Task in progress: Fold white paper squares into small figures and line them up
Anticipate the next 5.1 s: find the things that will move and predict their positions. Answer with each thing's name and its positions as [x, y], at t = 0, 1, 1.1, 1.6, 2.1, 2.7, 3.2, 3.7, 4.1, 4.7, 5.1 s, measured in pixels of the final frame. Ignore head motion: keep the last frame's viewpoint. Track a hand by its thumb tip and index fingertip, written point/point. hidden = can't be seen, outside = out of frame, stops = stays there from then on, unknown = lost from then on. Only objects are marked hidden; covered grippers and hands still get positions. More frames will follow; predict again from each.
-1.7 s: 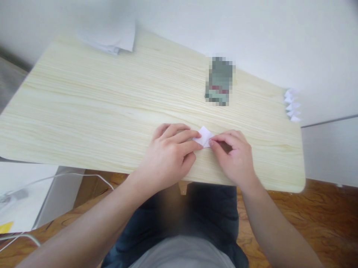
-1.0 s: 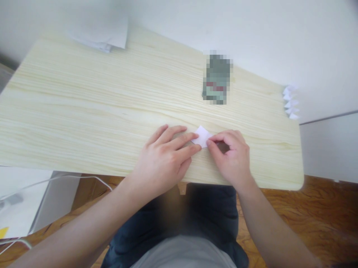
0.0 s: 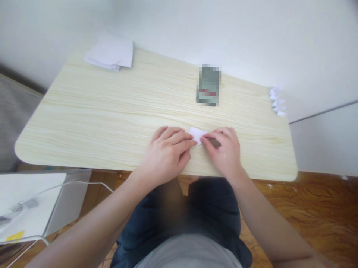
small folded white paper: [197, 135] [199, 136] [199, 137] [199, 138] [201, 141] stops
left hand: [189, 149]/[199, 145] [190, 148]/[199, 146] [190, 148]/[198, 146] [190, 149]/[198, 147] [191, 155]/[200, 154] [190, 155]/[200, 154] [191, 152]/[198, 151] [195, 146]/[196, 144] [193, 144]/[193, 146] stops
right hand: [205, 138]/[204, 138] [204, 143]/[203, 139] [203, 143]/[203, 139] [203, 146]/[204, 139] [209, 141]/[208, 139] [208, 143]/[209, 140] [206, 145]/[207, 142] [204, 149]/[204, 148] [201, 149]/[203, 147] stops

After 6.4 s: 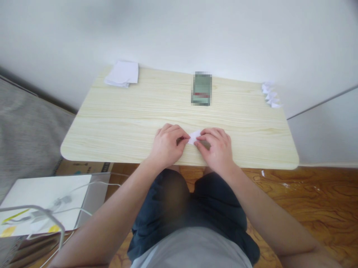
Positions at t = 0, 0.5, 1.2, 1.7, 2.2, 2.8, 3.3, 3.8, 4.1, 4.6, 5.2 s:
small folded white paper: [194, 137] [193, 138] [197, 138] [195, 141] [196, 144] [195, 142] [195, 153] [197, 149] [200, 102] stops
left hand: [186, 139]/[188, 140] [185, 138]/[189, 132] [190, 140]/[193, 137] [190, 139]/[192, 140] [191, 143]/[196, 142] [189, 145]/[195, 139] [189, 162]/[193, 155] [192, 149]/[194, 149] [200, 104]/[197, 102] [192, 97]/[194, 95] [197, 100]/[197, 99]
right hand: [196, 142]/[198, 140] [200, 145]/[198, 141] [202, 143]/[201, 132] [201, 138]/[200, 140] [202, 148]/[198, 143] [199, 146]/[198, 140] [200, 166]/[196, 155] [204, 150]/[201, 148] [202, 105]/[204, 104] [206, 101]/[205, 98] [206, 101]/[207, 96]

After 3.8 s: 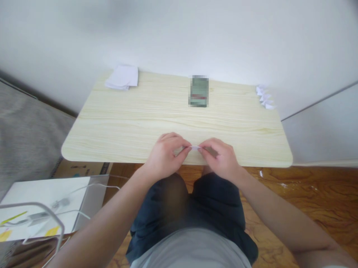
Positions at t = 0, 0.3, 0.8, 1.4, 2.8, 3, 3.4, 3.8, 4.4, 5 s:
small folded white paper: [195, 148] [197, 104] [197, 101] [197, 103] [196, 105] [196, 105] [194, 103] [195, 103] [194, 101] [196, 104]
left hand: [190, 148]/[192, 149] [197, 105]/[195, 104] [189, 99]/[191, 98] [194, 102]/[194, 101] [195, 101]/[194, 105] [194, 100]/[194, 102] [192, 97]/[190, 102] [191, 97]/[189, 102] [193, 99]/[193, 103] [194, 102]/[196, 106]
right hand: [201, 150]/[199, 148] [199, 107]/[201, 106] [203, 103]/[202, 100] [203, 103]/[204, 98] [201, 103]/[200, 104] [201, 103]/[201, 105] [202, 102]/[201, 107] stops

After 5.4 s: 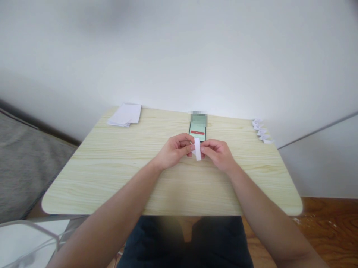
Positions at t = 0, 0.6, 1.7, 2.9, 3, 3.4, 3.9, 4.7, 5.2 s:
left hand: [197, 148]/[196, 145] [197, 146]/[196, 148] [199, 151]/[201, 145] [197, 146]/[195, 147] [197, 146]/[195, 147] [198, 152]/[200, 149] [198, 151]/[198, 151] [199, 152]/[199, 152] [197, 148]/[199, 143]

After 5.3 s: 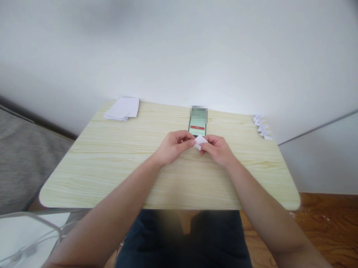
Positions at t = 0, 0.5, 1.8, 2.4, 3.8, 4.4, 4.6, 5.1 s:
right hand: [200, 146]/[200, 149] [199, 144]/[200, 146] [199, 145]/[198, 141] [199, 144]/[201, 145] [200, 141]/[200, 140] [201, 139]/[202, 139] [201, 140]/[201, 141] [200, 143]/[201, 146]

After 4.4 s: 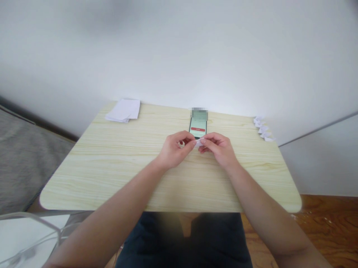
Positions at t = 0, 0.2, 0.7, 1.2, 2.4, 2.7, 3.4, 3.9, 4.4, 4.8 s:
left hand: [196, 142]/[196, 144] [196, 143]/[197, 145] [198, 141]/[196, 148] [198, 142]/[193, 151] [196, 139]/[191, 151] [196, 143]/[189, 152] [196, 146]/[195, 140] [197, 147]/[195, 141] [197, 144]/[195, 143] [197, 143]/[194, 143]
right hand: [202, 141]/[202, 141] [202, 142]/[202, 142] [200, 145]/[202, 148] [201, 147]/[203, 150] [200, 145]/[199, 149] [205, 144]/[203, 134] [201, 146]/[200, 143] [202, 148]/[200, 142] [201, 146]/[202, 144] [201, 143]/[202, 143]

